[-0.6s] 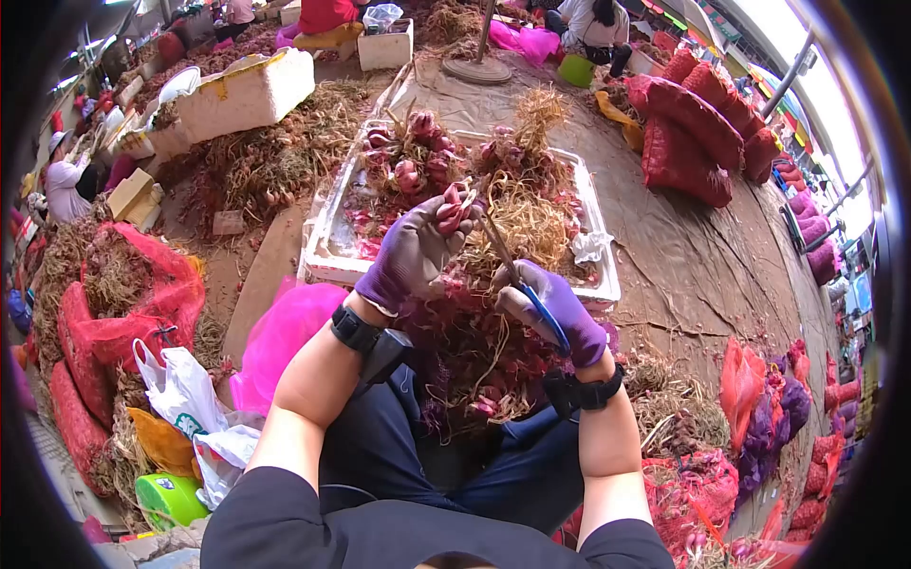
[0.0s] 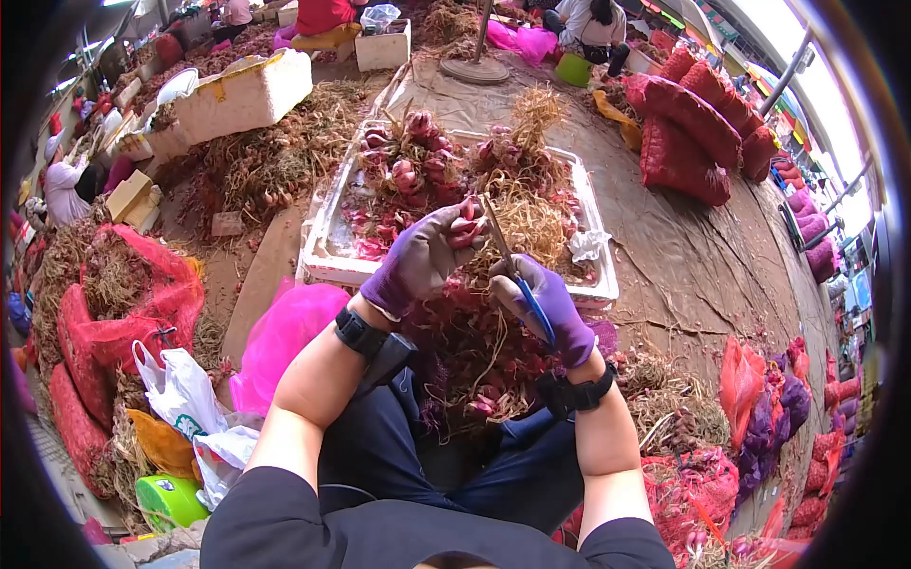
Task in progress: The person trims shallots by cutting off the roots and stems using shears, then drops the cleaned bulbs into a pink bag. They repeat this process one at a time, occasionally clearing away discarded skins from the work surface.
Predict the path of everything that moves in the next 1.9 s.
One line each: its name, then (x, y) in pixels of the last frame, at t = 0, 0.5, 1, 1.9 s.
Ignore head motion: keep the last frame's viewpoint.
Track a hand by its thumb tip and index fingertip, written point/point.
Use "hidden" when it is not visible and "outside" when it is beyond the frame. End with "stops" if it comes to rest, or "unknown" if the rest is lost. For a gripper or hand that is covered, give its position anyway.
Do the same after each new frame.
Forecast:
small cluster of red shallots: (467, 223) (310, 230) hidden hidden
blue-handled shears: (512, 270) (590, 234) (589, 228) (607, 235)
shallot bunch with dry stems: (527, 222) (527, 222) (527, 222) (473, 157)
left hand: (454, 207)/(471, 208) (310, 217)/(332, 219) (287, 328)/(279, 331) (459, 140)/(454, 134)
right hand: (495, 281)/(498, 275) (576, 245)/(566, 235) (570, 232)/(569, 221) (586, 234)/(588, 230)

